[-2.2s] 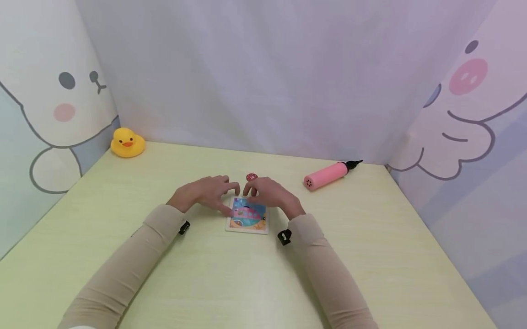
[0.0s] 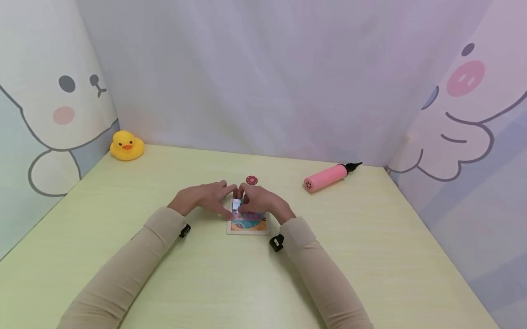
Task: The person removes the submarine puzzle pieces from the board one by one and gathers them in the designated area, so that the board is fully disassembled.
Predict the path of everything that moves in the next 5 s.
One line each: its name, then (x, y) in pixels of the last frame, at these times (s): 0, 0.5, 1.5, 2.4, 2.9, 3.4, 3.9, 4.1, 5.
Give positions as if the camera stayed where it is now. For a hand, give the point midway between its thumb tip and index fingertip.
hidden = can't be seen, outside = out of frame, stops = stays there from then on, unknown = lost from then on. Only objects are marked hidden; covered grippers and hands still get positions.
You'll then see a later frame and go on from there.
blue and purple corner puzzle piece: (237, 205) (237, 204) (256, 201) (281, 202) (282, 205) (283, 206) stops
right hand: (238, 205) (239, 202) (258, 199) (285, 200) (286, 203) (287, 204) (288, 203) (288, 202) (266, 200)

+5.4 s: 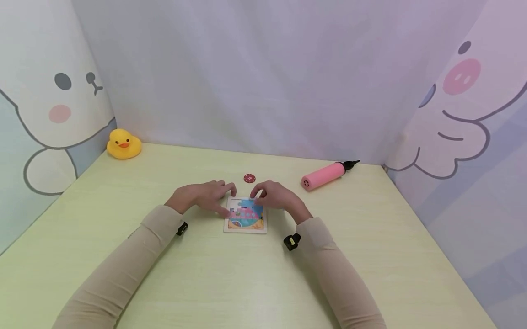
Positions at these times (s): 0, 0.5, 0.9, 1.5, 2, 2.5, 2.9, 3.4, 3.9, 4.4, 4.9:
light blue edge puzzle piece: (246, 203) (246, 203) (246, 203) (247, 203) (247, 202) (249, 199) (266, 189) (285, 190) (298, 198) (302, 202) (301, 203)
right hand: (252, 203) (249, 208) (249, 208) (249, 207) (252, 203) (254, 198) (270, 187) (289, 188) (303, 197) (307, 201) (306, 202)

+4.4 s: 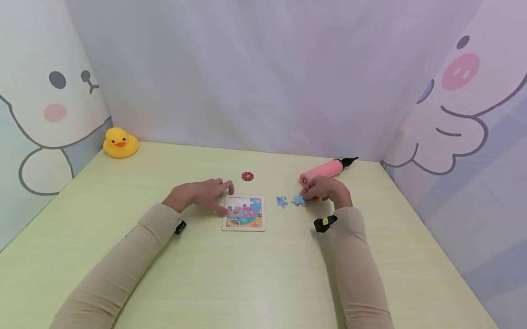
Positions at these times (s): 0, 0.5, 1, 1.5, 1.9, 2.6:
right hand: (305, 198) (304, 200) (295, 195) (270, 196) (260, 203) (257, 207)

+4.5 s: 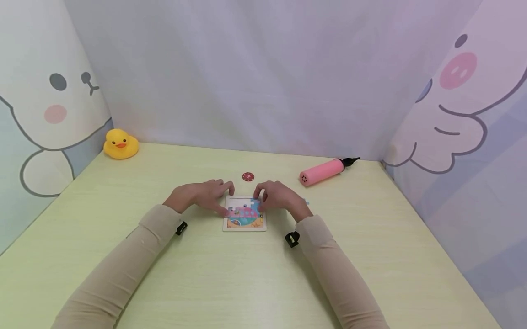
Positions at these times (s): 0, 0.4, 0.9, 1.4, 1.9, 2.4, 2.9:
blue corner puzzle piece: (256, 203) (255, 204) (255, 202) (256, 201) (265, 197) (283, 193) hidden
right hand: (256, 206) (255, 208) (255, 206) (256, 201) (265, 194) (283, 189) unknown

